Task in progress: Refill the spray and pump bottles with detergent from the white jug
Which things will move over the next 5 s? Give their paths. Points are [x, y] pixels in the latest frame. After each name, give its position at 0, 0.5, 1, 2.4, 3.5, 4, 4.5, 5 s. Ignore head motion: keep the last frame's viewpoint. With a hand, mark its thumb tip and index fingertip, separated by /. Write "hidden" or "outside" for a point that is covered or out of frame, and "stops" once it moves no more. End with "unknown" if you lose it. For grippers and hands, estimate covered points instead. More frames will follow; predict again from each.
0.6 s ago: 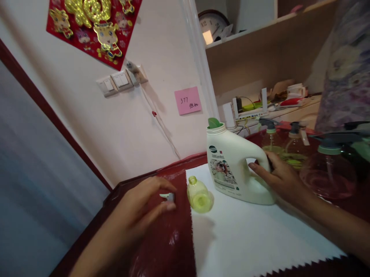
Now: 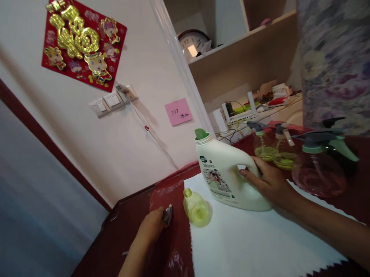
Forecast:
yellow translucent spray bottle: [197, 209] [197, 209] [197, 209] [196, 216] [199, 215] [202, 224] stops
gray trigger spray head with tube: [168, 215] [152, 190] [138, 158] [178, 190] [185, 190] [183, 196] stops
left hand: [162, 223]/[166, 219] [151, 196]/[154, 187] [148, 161]/[141, 162] [184, 197]/[179, 189] [191, 198]/[189, 192] [192, 202]/[190, 196] [195, 200]/[186, 196] [195, 200]/[187, 197]
right hand: [241, 169]/[242, 165] [241, 168]/[240, 163] [244, 179]/[247, 159] [196, 240]/[194, 198] [197, 226]/[196, 194] [181, 195]/[179, 192] [180, 196]/[182, 195] [181, 196]/[182, 195]

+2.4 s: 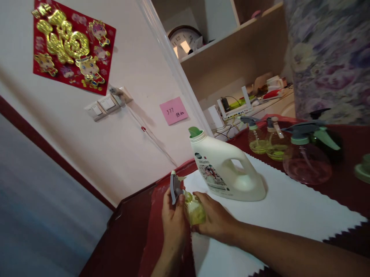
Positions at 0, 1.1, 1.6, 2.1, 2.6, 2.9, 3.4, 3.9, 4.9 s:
yellow translucent spray bottle: [195, 210] [197, 209] [200, 217] [200, 217] [200, 217] [200, 217] [200, 217] [200, 217] [194, 210]
gray trigger spray head with tube: [176, 187] [182, 187] [181, 192] [179, 193] [180, 194] [179, 194] [180, 193] [180, 192] [183, 188]
left hand: [181, 193]/[177, 186] [188, 194]/[186, 189] [189, 197]/[187, 192] [191, 195]/[184, 193] [192, 196]/[185, 193] [188, 198]/[187, 195] [191, 196]/[187, 193] [191, 197]/[189, 194] [180, 194]/[185, 193]
right hand: [195, 231]/[192, 193] [195, 219]/[193, 190] [179, 192]/[176, 189] [177, 192]/[179, 191] [178, 192]/[180, 191] [180, 193]/[180, 191] [181, 192]/[181, 190] [181, 192]/[179, 189] [194, 233]/[193, 194]

